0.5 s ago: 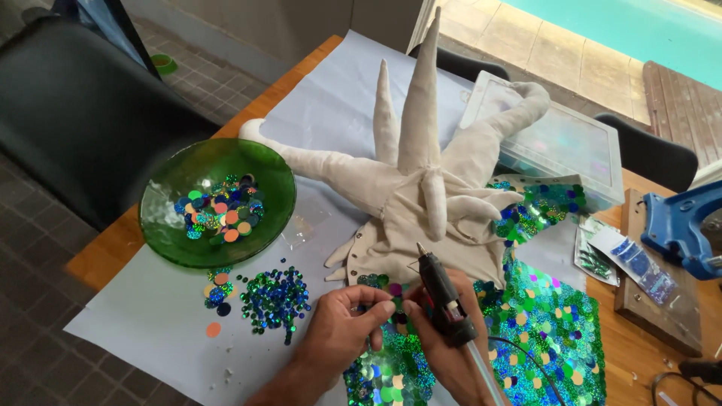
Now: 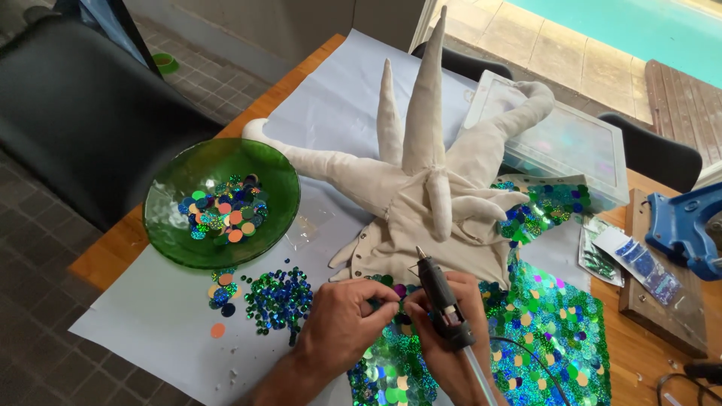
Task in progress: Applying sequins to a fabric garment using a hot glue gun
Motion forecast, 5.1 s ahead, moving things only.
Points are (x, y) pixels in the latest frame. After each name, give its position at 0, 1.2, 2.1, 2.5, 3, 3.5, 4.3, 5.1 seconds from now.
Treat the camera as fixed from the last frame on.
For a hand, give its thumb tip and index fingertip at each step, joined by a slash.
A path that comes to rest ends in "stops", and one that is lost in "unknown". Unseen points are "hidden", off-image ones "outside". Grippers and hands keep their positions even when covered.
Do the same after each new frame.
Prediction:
black hot glue gun: (442, 300) (473, 317) (510, 337) (530, 356) (531, 355) (521, 340) (497, 333) (447, 313)
dark round sequin: (373, 303) (374, 280) (381, 282) hidden hidden hidden hidden hidden
left hand: (397, 303)/(398, 301) (392, 286)/(385, 284) (391, 278)/(385, 276) (385, 295)/(401, 274) (376, 293)/(403, 280) (239, 289)/(238, 285) (215, 289)/(218, 285) (381, 292)/(382, 288)
right hand: (408, 302)/(418, 295) (443, 314)/(454, 309) (471, 323)/(462, 335) (483, 340)/(486, 336) (489, 335)/(493, 336) (493, 331)/(482, 357) (463, 336)/(463, 359) (433, 314)/(459, 344)

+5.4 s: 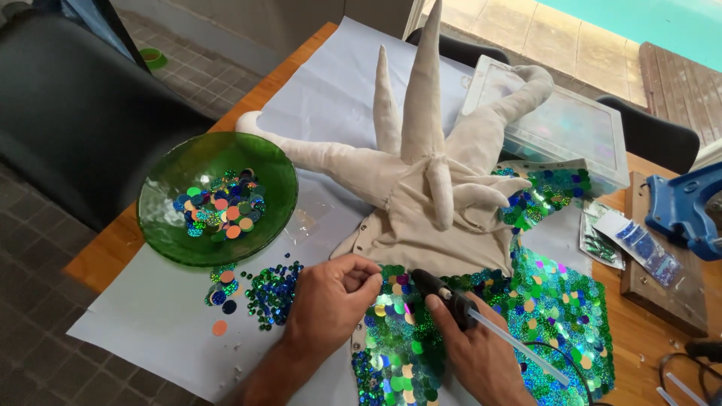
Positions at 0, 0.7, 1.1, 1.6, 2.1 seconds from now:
black hot glue gun: (444, 297) (462, 302) (471, 312) (482, 318) (508, 318)
left hand: (382, 277)/(382, 271) (402, 278)/(398, 279) (404, 275)/(399, 276) (404, 270)/(393, 278) (406, 276)/(388, 257)
right hand: (430, 298)/(448, 327) (447, 305)/(468, 338) (458, 314)/(468, 341) (469, 319)/(473, 345) (497, 319)/(480, 318)

